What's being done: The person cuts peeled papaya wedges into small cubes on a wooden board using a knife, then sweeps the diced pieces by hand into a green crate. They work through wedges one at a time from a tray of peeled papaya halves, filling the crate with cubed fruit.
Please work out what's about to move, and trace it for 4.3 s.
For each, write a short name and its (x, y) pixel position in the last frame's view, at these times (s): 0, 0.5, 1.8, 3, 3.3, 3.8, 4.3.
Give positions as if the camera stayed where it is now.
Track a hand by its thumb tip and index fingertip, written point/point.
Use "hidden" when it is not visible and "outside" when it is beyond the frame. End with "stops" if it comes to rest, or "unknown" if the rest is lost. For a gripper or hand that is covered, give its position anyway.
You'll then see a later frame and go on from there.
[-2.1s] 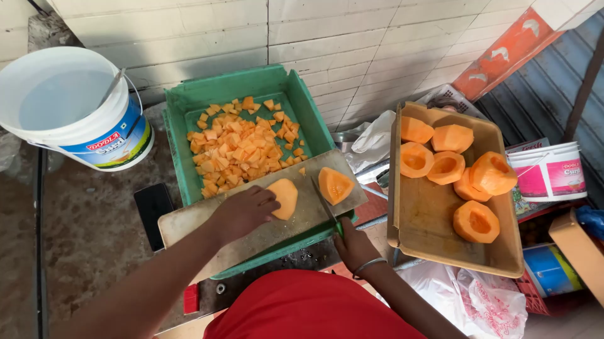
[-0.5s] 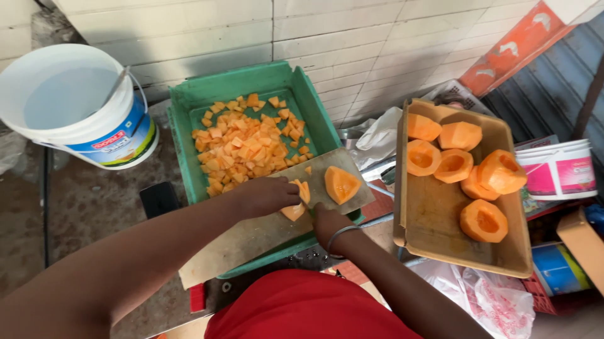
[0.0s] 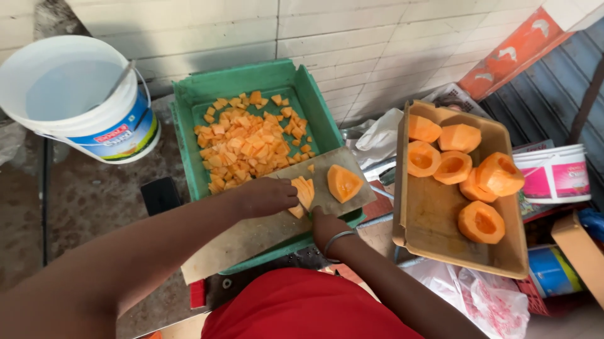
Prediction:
green-handled knife: (304, 207) (295, 207) (306, 178) (386, 211) (376, 188) (344, 196) (321, 198)
peeled papaya wedge: (344, 184) (344, 184) (344, 184) (344, 184) (348, 187) (298, 207) (313, 202)
left hand: (283, 203)/(286, 203) (285, 205)/(286, 202) (272, 180)/(265, 167) (319, 169)/(325, 137) (338, 197)/(352, 177) (281, 226)/(302, 201) (289, 209)/(309, 195)
right hand: (319, 226)/(319, 218) (315, 228)/(314, 220) (313, 211)/(319, 203) (377, 232)/(380, 231) (367, 210)/(368, 215) (351, 220)/(349, 209) (336, 220)/(341, 214)

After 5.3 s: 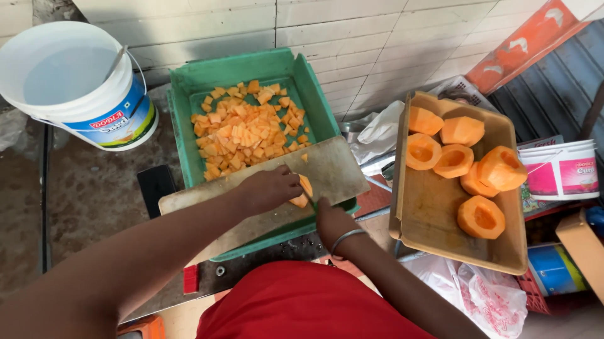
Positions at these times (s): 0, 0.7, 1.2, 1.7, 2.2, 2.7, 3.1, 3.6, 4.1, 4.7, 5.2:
green-handled knife: (309, 198) (305, 203) (350, 192) (304, 187) (291, 185) (365, 186) (418, 193) (436, 123) (449, 185) (370, 163) (312, 185)
peeled papaya wedge: (301, 191) (302, 187) (298, 197) (278, 181) (278, 179) hidden hidden hidden hidden hidden hidden
peeled papaya half: (422, 152) (422, 152) (422, 152) (422, 152) (422, 152) (422, 152) (422, 152) (418, 144) (425, 173) (334, 169) (287, 170)
left hand: (286, 197)/(296, 193) (286, 198)/(287, 197) (300, 213)/(312, 199) (288, 177)/(274, 158) (279, 207)/(266, 182) (297, 178)/(299, 170) (257, 136)/(252, 116) (303, 166)/(301, 147) (306, 192)/(306, 185) (314, 178)/(299, 163) (286, 176)/(268, 171)
right hand: (326, 223)/(325, 211) (320, 223)/(319, 212) (343, 218)/(350, 212) (311, 219)/(317, 207) (303, 210)/(307, 204) (363, 214)/(371, 204) (413, 214)/(419, 212) (417, 145)/(430, 138) (421, 186)/(438, 193) (350, 172)/(365, 160) (320, 221)/(328, 213)

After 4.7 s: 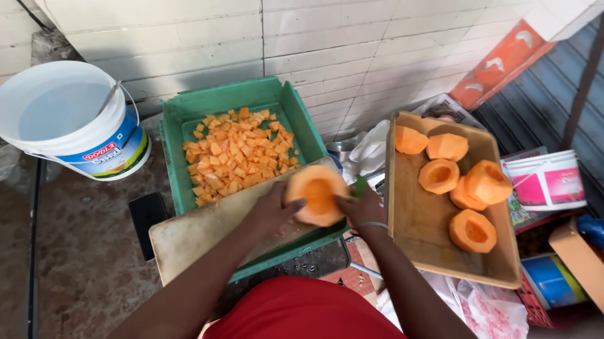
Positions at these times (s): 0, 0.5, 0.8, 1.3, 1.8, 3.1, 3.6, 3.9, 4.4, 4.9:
green-handled knife: (359, 186) (302, 208) (295, 199) (298, 219) (301, 214) (281, 222) (279, 222) (278, 220) (275, 222) (301, 217)
peeled papaya half: (318, 195) (276, 197) (273, 194) (294, 184) stops
peeled papaya wedge: hidden hidden hidden (262, 199) (261, 207) (266, 216) (270, 215) stops
left hand: (304, 202)/(290, 187) (278, 200)/(260, 195) (277, 201)/(258, 192) (258, 202)/(253, 182) (255, 226)/(244, 204) (253, 217)/(266, 216) (255, 217)/(262, 217) (256, 218)/(259, 217) (254, 221)/(252, 219) (256, 231)/(264, 209)
right hand: (339, 195)/(354, 183) (311, 244)/(319, 236) (303, 226)/(312, 220) (307, 240)/(310, 228) (308, 245)/(313, 236) (296, 242)/(295, 231) (294, 244)/(294, 233) (295, 245)/(295, 234) (294, 245)/(294, 234) (305, 251)/(313, 242)

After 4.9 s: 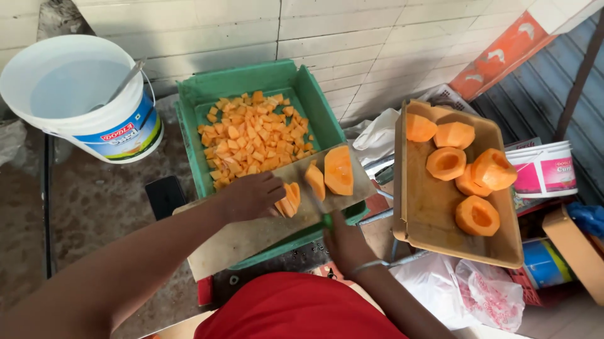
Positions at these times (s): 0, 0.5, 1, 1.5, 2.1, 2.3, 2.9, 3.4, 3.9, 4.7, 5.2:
green-handled knife: (317, 202) (322, 208) (286, 207) (309, 188) (346, 203) (329, 210) (298, 204) (297, 205) (293, 210) (301, 199) (323, 206)
peeled papaya wedge: (288, 200) (276, 190) (271, 194) (278, 190) hidden hidden hidden hidden hidden hidden hidden
peeled papaya wedge: (315, 181) (315, 181) (315, 181) (315, 181) (300, 191) (287, 206) (285, 206) (285, 206) (289, 199) (292, 200) (272, 195)
left hand: (272, 217)/(279, 195) (284, 198)/(273, 177) (257, 209)/(241, 181) (289, 212)/(274, 177) (291, 206)/(307, 185) (269, 214)/(293, 201) (267, 206)/(285, 203) (273, 204)/(277, 206) (272, 207)/(275, 206) (277, 205)/(278, 202) (275, 214)/(267, 184)
right hand: (323, 235)/(330, 226) (329, 243)/(333, 232) (302, 227)/(302, 217) (314, 223)/(320, 209) (347, 233)/(352, 226) (335, 234)/(340, 223) (311, 228)/(316, 219) (313, 230)/(311, 218) (306, 230)/(306, 220) (311, 229)/(315, 221) (327, 233)/(333, 221)

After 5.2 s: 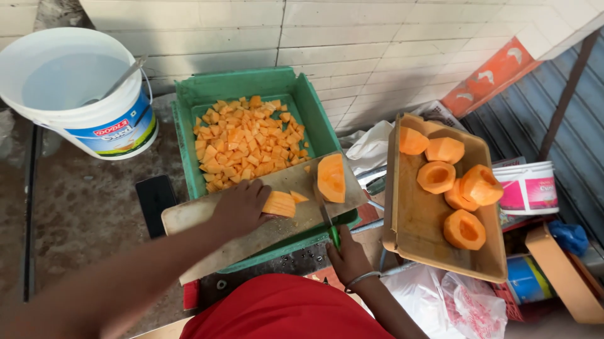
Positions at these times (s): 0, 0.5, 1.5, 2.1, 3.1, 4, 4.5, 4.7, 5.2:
green-handled knife: (326, 216) (295, 210) (385, 221) (372, 206) (326, 216) (303, 218) (298, 210) (298, 218) (288, 214)
peeled papaya half: (331, 178) (331, 178) (331, 178) (319, 190) stops
peeled papaya wedge: (278, 203) (292, 197) hidden hidden hidden hidden hidden hidden hidden
peeled papaya wedge: hidden hidden hidden hidden (287, 200) (286, 215) (291, 213) (289, 211) (283, 203)
left hand: (278, 222)/(271, 192) (286, 217)/(268, 200) (285, 150)/(284, 136) (295, 199)/(292, 180) (277, 212)/(283, 194) (278, 211)/(295, 211) (276, 215)/(285, 215) (273, 218)/(276, 216) (267, 213)/(271, 212)
right hand: (328, 243)/(334, 232) (313, 241)/(316, 226) (377, 250)/(384, 241) (371, 232)/(371, 229) (336, 247)/(341, 240) (324, 240)/(322, 224) (314, 239)/(316, 230) (314, 244)/(313, 232) (306, 238)/(308, 226)

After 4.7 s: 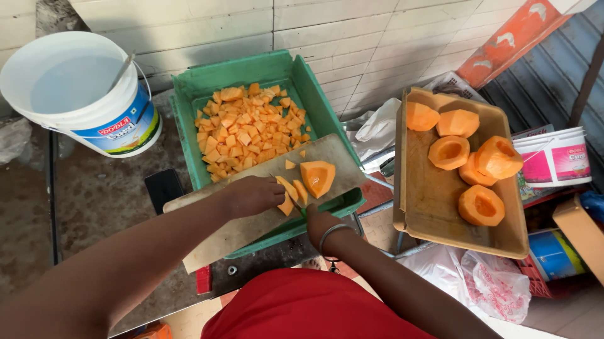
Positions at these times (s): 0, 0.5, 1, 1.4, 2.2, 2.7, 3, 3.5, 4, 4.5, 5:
green-handled knife: (295, 202) (286, 199) (314, 163) (303, 125) (383, 124) (356, 185) (303, 184) (294, 193) (345, 180) (400, 184) (398, 172)
wooden cutting board: (267, 202) (267, 202) (267, 202) (251, 200) (283, 192) stops
peeled papaya wedge: (289, 196) (282, 189) (276, 188) (276, 188) (276, 188) (283, 187) (284, 188) (286, 184) (300, 185) hidden hidden
left hand: (270, 204)/(273, 202) (265, 199)/(269, 197) (219, 197)/(207, 182) (162, 232)/(180, 232) (282, 221)/(280, 185) (296, 206)/(292, 183) (294, 203)/(268, 162) (280, 208)/(265, 186) (303, 200)/(307, 186) (313, 166)/(317, 152) (277, 142)/(273, 117)
right hand: (313, 227)/(312, 216) (305, 222)/(307, 211) (322, 189)/(330, 185) (311, 141)/(317, 138) (375, 152)/(373, 153) (354, 206)/(355, 210) (312, 214)/(320, 204) (307, 220)/(311, 215) (347, 212)/(354, 204) (389, 212)/(395, 215) (390, 201)/(395, 203)

